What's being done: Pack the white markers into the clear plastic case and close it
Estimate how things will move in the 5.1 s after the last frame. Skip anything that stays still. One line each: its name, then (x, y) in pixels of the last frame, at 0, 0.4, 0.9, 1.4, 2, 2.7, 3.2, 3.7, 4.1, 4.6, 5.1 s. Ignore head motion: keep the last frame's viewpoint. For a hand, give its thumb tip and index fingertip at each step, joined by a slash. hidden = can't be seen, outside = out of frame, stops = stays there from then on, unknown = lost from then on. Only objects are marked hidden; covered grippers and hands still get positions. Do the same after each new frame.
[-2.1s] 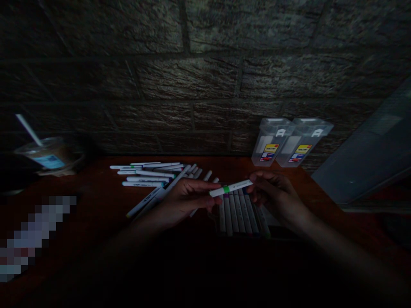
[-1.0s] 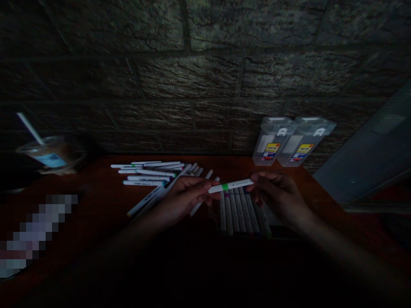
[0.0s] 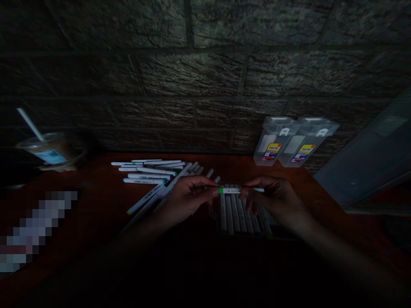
white marker with green band: (232, 191) (238, 204) (237, 202) (224, 189) (221, 183) (229, 178) (230, 183) (235, 199) (235, 199) (224, 186) (227, 180)
left hand: (219, 191)/(219, 189) (228, 206)/(228, 204) (227, 204)/(230, 201) (215, 183)/(217, 185) (205, 175)/(213, 177) (208, 180)/(218, 173) (216, 185)/(222, 179) (225, 201)/(227, 200) (225, 200)/(227, 197) (212, 180)/(217, 180) (206, 176)/(214, 174)
right hand: (239, 195)/(240, 190) (232, 207)/(235, 206) (232, 207)/(233, 205) (239, 195)/(238, 190) (247, 184)/(241, 178) (251, 177)/(250, 178) (248, 183)/(248, 183) (234, 203)/(235, 202) (233, 202)/(235, 202) (242, 190)/(237, 188) (253, 177)/(247, 181)

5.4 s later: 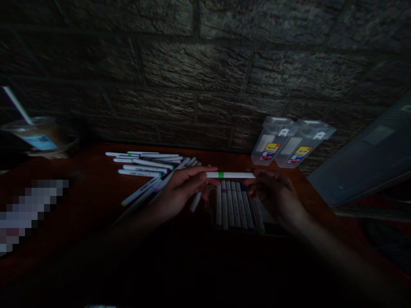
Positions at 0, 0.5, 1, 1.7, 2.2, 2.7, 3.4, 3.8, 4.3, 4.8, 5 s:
white marker with green band: (230, 175) (229, 179) (232, 196) (227, 190) (220, 179) (228, 176) (231, 179) (229, 186) (233, 198) (232, 197) (228, 191)
left hand: (208, 175)/(217, 169) (213, 179)/(218, 173) (222, 197)/(224, 194) (216, 184)/(221, 185) (207, 173)/(211, 174) (207, 174)/(216, 171) (212, 178)/(220, 173) (217, 187)/(221, 182) (224, 200)/(225, 197) (222, 197)/(225, 194) (217, 186)/(221, 185)
right hand: (253, 170)/(249, 171) (247, 179)/(244, 180) (232, 200)/(230, 196) (234, 195)/(234, 191) (244, 183)/(241, 182) (251, 171)/(249, 177) (251, 172)/(249, 179) (237, 189)/(238, 189) (229, 200)/(230, 200) (230, 198)/(232, 199) (234, 193)/(234, 193)

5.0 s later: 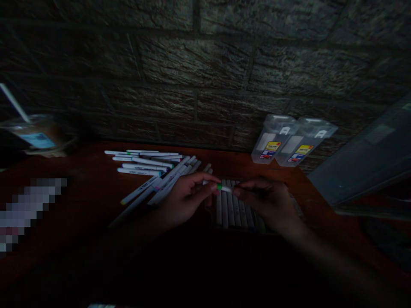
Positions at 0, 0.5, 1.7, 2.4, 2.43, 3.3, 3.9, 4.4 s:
white marker with green band: (228, 190) (222, 177) (234, 176) (233, 193) (233, 194) (226, 188) (219, 178) (228, 175)
left hand: (217, 185)/(221, 184) (208, 172)/(212, 172) (214, 177)/(223, 171) (222, 193)/(225, 189) (222, 194)/(225, 190) (216, 181)/(218, 185) (204, 170)/(208, 173) (206, 171)/(214, 170)
right hand: (235, 192)/(234, 191) (245, 179)/(242, 184) (254, 169)/(254, 176) (232, 195)/(234, 194) (232, 195)/(234, 195) (232, 192)/(234, 192) (242, 181)/(238, 183) (252, 171)/(249, 177)

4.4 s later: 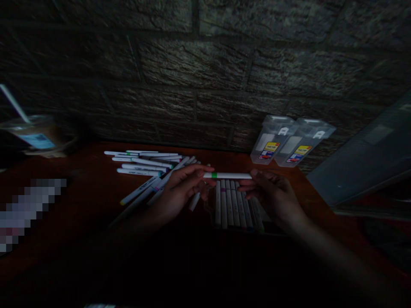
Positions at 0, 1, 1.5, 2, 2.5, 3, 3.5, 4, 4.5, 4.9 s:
white marker with green band: (227, 175) (225, 183) (231, 193) (232, 198) (219, 184) (217, 181) (216, 178) (215, 182) (219, 188) (217, 192)
left hand: (205, 171)/(213, 170) (213, 179)/(218, 176) (221, 193)/(223, 191) (224, 199)/(227, 196) (210, 176)/(213, 178) (204, 171)/(208, 173) (205, 169)/(205, 168) (212, 177)/(212, 172) (220, 184)/(221, 189) (217, 179)/(219, 186)
right hand: (250, 171)/(248, 177) (241, 180)/(239, 182) (230, 195)/(233, 194) (228, 199)/(231, 199) (236, 188)/(232, 194) (240, 184)/(231, 182) (238, 186)/(226, 184) (229, 201)/(225, 203) (226, 212)/(219, 209) (225, 229)/(212, 211)

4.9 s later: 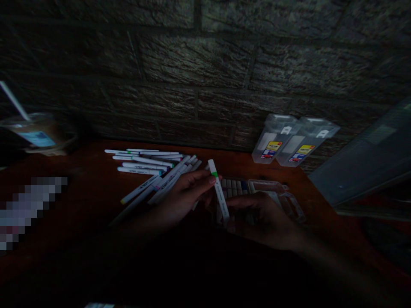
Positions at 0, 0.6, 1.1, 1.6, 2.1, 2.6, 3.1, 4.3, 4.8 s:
white marker with green band: (219, 192) (218, 193) (219, 193) (219, 192) (218, 192) (219, 190) (224, 197) (218, 199) (222, 213)
left hand: (219, 178)/(221, 185) (219, 179)/(223, 183) (218, 178)/(223, 182) (218, 179)/(224, 182) (219, 179)/(224, 183) (221, 183)/(220, 189) (224, 199)/(227, 196) (223, 186)/(221, 184) (225, 190)/(227, 189)
right hand: (227, 229)/(213, 211) (226, 231)/(215, 216) (226, 230)/(217, 218) (225, 230)/(218, 218) (226, 229)/(220, 223) (227, 226)/(216, 213) (225, 213)/(218, 206) (233, 208)/(224, 188) (226, 221)/(214, 210)

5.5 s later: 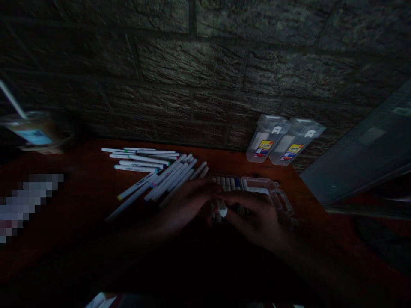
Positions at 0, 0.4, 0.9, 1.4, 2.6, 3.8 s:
white marker with green band: (222, 210) (222, 210) (216, 200) (226, 216) (260, 199) (253, 197)
left hand: (224, 187)/(223, 197) (224, 188)/(224, 197) (221, 185)/(214, 164) (232, 206)/(219, 167) (276, 248)/(270, 247) (264, 226)/(266, 230)
right hand: (221, 210)/(214, 207) (222, 210)/(214, 205) (233, 202)/(224, 181) (225, 190)/(222, 179) (253, 178)/(254, 173) (250, 186)/(247, 185)

